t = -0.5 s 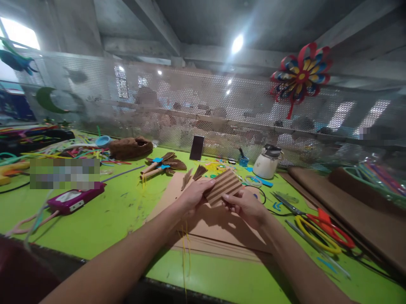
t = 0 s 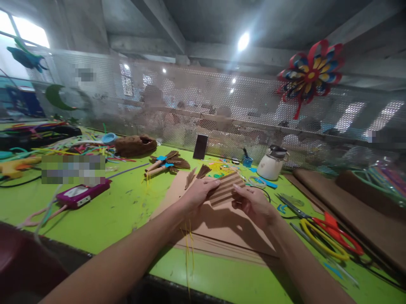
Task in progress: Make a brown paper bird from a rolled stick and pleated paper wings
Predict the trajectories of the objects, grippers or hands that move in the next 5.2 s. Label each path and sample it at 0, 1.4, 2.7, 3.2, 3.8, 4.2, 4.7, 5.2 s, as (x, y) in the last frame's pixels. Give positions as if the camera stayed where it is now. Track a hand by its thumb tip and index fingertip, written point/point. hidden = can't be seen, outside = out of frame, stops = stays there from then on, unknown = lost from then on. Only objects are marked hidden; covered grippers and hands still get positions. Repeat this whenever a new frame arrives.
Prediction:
pleated brown paper wing: (226, 190) (236, 180) (226, 182) (223, 187) (225, 190) (225, 191) (227, 192) (228, 191)
left hand: (224, 183)/(226, 187) (218, 178)/(220, 196) (212, 171)/(212, 173) (214, 175)/(214, 179) (217, 177)/(217, 180) (217, 178)/(216, 181) (220, 180)/(219, 182) (219, 185)/(221, 183)
right hand: (235, 187)/(233, 192) (240, 182)/(238, 186) (234, 188)/(232, 187) (237, 183)/(234, 183) (237, 185)/(236, 183) (238, 184)/(238, 184) (239, 184)/(238, 185) (242, 183)/(241, 182)

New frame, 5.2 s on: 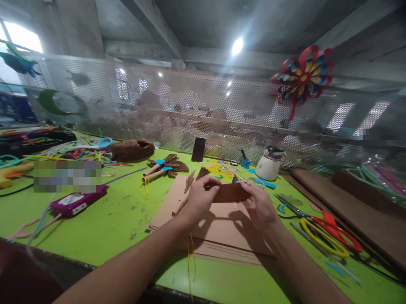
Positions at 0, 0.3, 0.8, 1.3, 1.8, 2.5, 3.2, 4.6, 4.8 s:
pleated brown paper wing: (229, 193) (229, 194) (228, 192) (228, 193) (229, 193) (230, 201) (236, 194) (239, 204) (239, 203)
left hand: (219, 187)/(221, 186) (219, 186)/(225, 187) (222, 188)/(224, 179) (219, 185)/(222, 183) (223, 190)/(225, 182) (226, 191)/(226, 199) (229, 195)/(228, 201) (229, 198)/(225, 206) (228, 197)/(224, 204)
right hand: (243, 184)/(241, 183) (239, 184)/(238, 183) (240, 186)/(240, 184) (240, 185)/(239, 184) (239, 186)/(239, 185) (238, 188)/(237, 184) (236, 188)/(230, 186) (233, 198)/(231, 202) (233, 198)/(228, 198)

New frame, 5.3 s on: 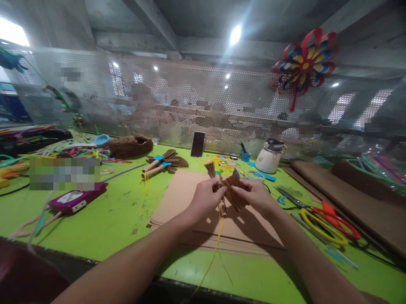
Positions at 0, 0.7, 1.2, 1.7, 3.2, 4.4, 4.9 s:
pleated brown paper wing: (235, 193) (229, 192) (226, 176) (224, 175) (222, 176) (224, 178) (228, 182)
left hand: (226, 188)/(222, 195) (228, 191)/(227, 193) (228, 195)/(229, 194) (223, 177)/(225, 181) (221, 177)/(221, 180) (209, 169)/(209, 173) (232, 196)/(233, 185)
right hand: (232, 188)/(229, 190) (231, 180)/(230, 192) (234, 181)/(235, 190) (234, 181)/(232, 187) (234, 182)/(233, 190) (234, 181)/(235, 192) (232, 184)/(237, 197)

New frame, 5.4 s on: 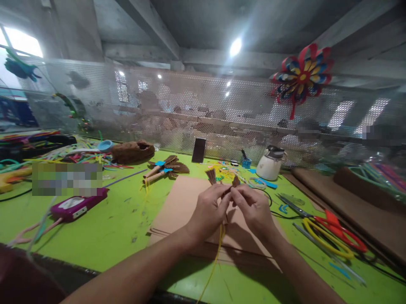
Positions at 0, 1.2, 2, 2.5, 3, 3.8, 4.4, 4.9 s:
pleated brown paper wing: (233, 187) (228, 182) (219, 174) (223, 179) (217, 174) (209, 157) (216, 161) (216, 162)
scissors with yellow and red handles: (308, 224) (308, 224) (308, 224) (312, 224) (322, 210) (211, 208) (213, 207) (215, 206)
left hand: (232, 196)/(236, 192) (221, 186)/(225, 188) (216, 178)/(216, 180) (217, 181)/(219, 185) (212, 177)/(215, 177) (202, 165)/(207, 163) (210, 171)/(217, 170) (209, 170)/(216, 167)
right hand: (232, 194)/(230, 201) (240, 184)/(239, 187) (266, 169)/(266, 173) (329, 238)/(309, 221) (324, 216)/(318, 202) (215, 204)/(217, 204) (206, 212)/(205, 202) unknown

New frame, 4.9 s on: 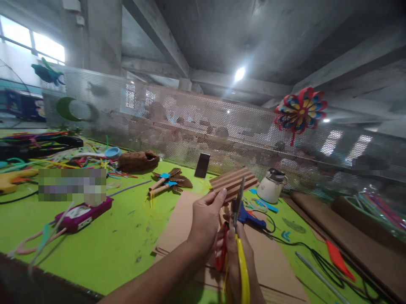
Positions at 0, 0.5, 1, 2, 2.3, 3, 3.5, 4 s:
pleated brown paper wing: (232, 183) (233, 181) (232, 181) (238, 192) (238, 192) (237, 194) (240, 201) (240, 202)
scissors with yellow and red handles: (236, 228) (237, 227) (240, 226) (245, 225) (247, 227) (250, 227) (256, 226) (258, 226)
left hand: (227, 190)/(231, 187) (226, 191)/(231, 187) (227, 191)/(230, 187) (234, 199)/(238, 200) (236, 203)/(237, 209) (236, 206)/(235, 214) (241, 214)/(241, 221) (240, 215)/(237, 221)

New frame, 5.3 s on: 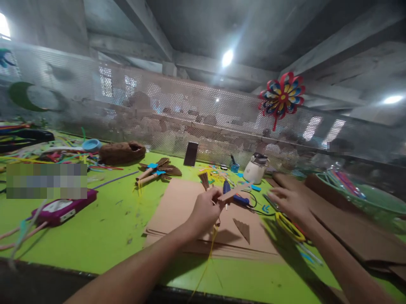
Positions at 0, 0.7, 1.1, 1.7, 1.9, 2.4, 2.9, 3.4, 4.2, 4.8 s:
pleated brown paper wing: (230, 194) (228, 199) (228, 203) (226, 199) (228, 199) (229, 203) (230, 203) (232, 202) (231, 199) (234, 189)
left hand: (227, 200)/(227, 205) (222, 201)/(226, 195) (225, 196)/(225, 190) (224, 193)/(229, 193) (226, 195)/(231, 199) (228, 202)/(233, 207) (228, 207)/(233, 209) (230, 207)/(233, 209) (230, 209)/(231, 210) (232, 204)/(234, 205)

